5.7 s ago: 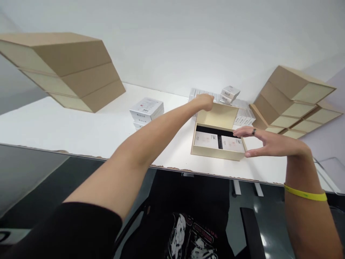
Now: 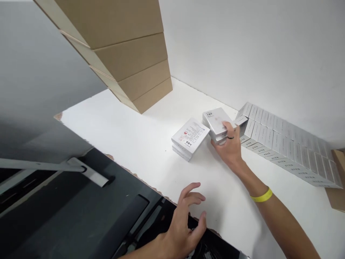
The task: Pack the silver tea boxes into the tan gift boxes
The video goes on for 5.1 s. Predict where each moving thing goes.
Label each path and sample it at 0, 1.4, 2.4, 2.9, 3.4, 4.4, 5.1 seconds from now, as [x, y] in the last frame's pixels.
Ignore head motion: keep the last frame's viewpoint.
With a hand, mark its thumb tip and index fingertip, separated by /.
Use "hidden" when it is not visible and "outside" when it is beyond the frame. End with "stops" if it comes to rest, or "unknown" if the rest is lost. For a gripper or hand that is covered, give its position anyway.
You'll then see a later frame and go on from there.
silver tea box: [217, 135] [219, 143] [218, 142] [235, 179] [243, 218] [232, 207] [236, 214]
silver tea box: [218, 129] [221, 138] [219, 137] [250, 177] [261, 223] [254, 227] [255, 226]
silver tea box: [219, 120] [223, 132] [221, 129] [263, 174] [280, 234] [279, 242] [271, 238]
left hand: [197, 210]/[201, 205] [196, 214]/[198, 207] [193, 211]/[196, 205] [227, 228]/[215, 186] [251, 256]/[264, 219] [227, 245]/[247, 197] [229, 247]/[256, 207]
right hand: [213, 139]/[224, 122] [216, 145]/[229, 135] [209, 145]/[226, 134] [245, 194]/[258, 181] [246, 248]/[269, 227] [255, 251]/[285, 222] [245, 250]/[286, 224]

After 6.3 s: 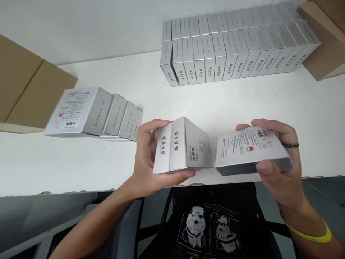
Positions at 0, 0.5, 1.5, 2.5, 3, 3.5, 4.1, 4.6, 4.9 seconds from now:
silver tea box: [163, 148] [180, 155] [183, 143] [209, 127] [220, 147] [209, 146] [210, 147] [207, 136] [205, 133]
silver tea box: [188, 145] [199, 152] [225, 151] [238, 140] [239, 153] [229, 149] [229, 148] [224, 140] [233, 141]
silver tea box: [252, 150] [236, 156] [245, 156] [258, 160] [254, 160] [261, 160] [248, 151] [241, 149] [247, 156]
left hand: [194, 181]/[174, 124] [202, 181]/[185, 129] [182, 169]/[171, 133] [211, 143]/[200, 142] [227, 177]/[222, 130] [224, 178]/[222, 127] [224, 182]/[222, 126] [219, 172]/[210, 122] [229, 176]/[217, 141]
right hand: [252, 164]/[262, 127] [218, 185]/[224, 141] [224, 168]/[219, 139] [246, 154]/[259, 123] [228, 171]/[247, 127] [242, 181]/[275, 132] [224, 177]/[247, 128] [215, 162]/[263, 125] [218, 157]/[267, 133]

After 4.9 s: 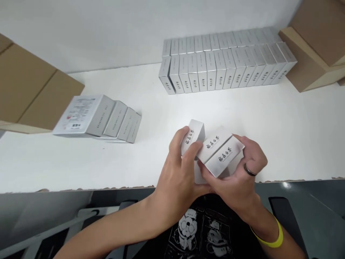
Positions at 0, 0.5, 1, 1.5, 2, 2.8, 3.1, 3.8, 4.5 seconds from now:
silver tea box: [193, 137] [185, 135] [199, 138] [212, 149] [190, 142] [195, 145] [194, 148] [181, 156] [183, 165]
silver tea box: [213, 144] [212, 148] [210, 146] [216, 166] [192, 158] [196, 162] [197, 164] [186, 171] [185, 183]
silver tea box: [225, 157] [236, 165] [221, 159] [219, 186] [195, 175] [196, 181] [198, 183] [190, 189] [188, 203]
silver tea box: [166, 75] [166, 75] [166, 75] [166, 75] [166, 75] [166, 75] [166, 75] [165, 67] [182, 125]
left hand: [216, 178]/[201, 143] [219, 202]/[193, 138] [218, 178]/[192, 135] [215, 200]/[207, 142] [198, 190]/[189, 140] [198, 191]/[198, 145] [199, 190]/[200, 152] [191, 196]/[174, 153] [194, 206]/[172, 159]
right hand: [203, 159]/[237, 137] [208, 180]/[243, 147] [206, 173]/[233, 141] [220, 191]/[223, 131] [204, 223]/[199, 119] [196, 208]/[196, 128] unknown

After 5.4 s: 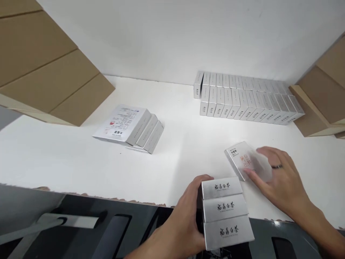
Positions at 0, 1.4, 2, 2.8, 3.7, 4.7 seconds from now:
silver tea box: [222, 188] [228, 190] [224, 190] [208, 169] [207, 168] [216, 167]
silver tea box: [225, 207] [230, 211] [227, 209] [210, 186] [210, 185] [219, 185]
silver tea box: [229, 232] [233, 236] [234, 234] [213, 206] [213, 203] [228, 214]
silver tea box: [246, 160] [230, 172] [222, 172] [204, 155] [203, 156] [206, 144]
left hand: [232, 240]/[218, 182] [230, 244]/[215, 173] [222, 237]/[216, 174] [210, 218]/[196, 163] [207, 216]/[197, 166] [198, 203]/[200, 146]
right hand: [246, 170]/[253, 154] [250, 181]/[230, 155] [268, 187]/[230, 155] [207, 122]/[207, 111] [205, 136]/[200, 114] [228, 221]/[228, 204]

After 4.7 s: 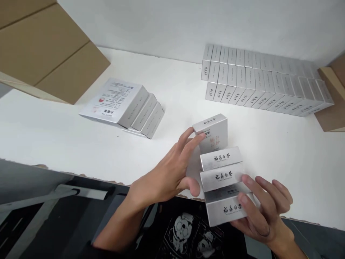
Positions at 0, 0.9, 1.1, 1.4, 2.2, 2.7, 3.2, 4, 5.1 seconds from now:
silver tea box: [220, 158] [223, 159] [220, 150] [229, 155] [228, 145] [234, 157] [234, 152] [223, 136] [219, 128]
silver tea box: [223, 178] [227, 189] [226, 186] [224, 181] [223, 172] [227, 180] [228, 174] [223, 150] [219, 140]
silver tea box: [230, 209] [233, 219] [232, 217] [231, 213] [231, 211] [230, 203] [232, 196] [223, 167] [220, 153]
silver tea box: [212, 132] [211, 132] [211, 128] [217, 131] [217, 127] [230, 142] [228, 139] [223, 123] [218, 117]
left hand: [199, 197]/[205, 135] [205, 173]/[204, 136] [204, 163]/[202, 131] [212, 166]/[201, 124] [211, 146]/[203, 125] [216, 162]/[227, 149] [226, 215]/[223, 145] [214, 185]/[220, 112] unknown
right hand: [230, 216]/[231, 199] [232, 229]/[237, 210] unknown

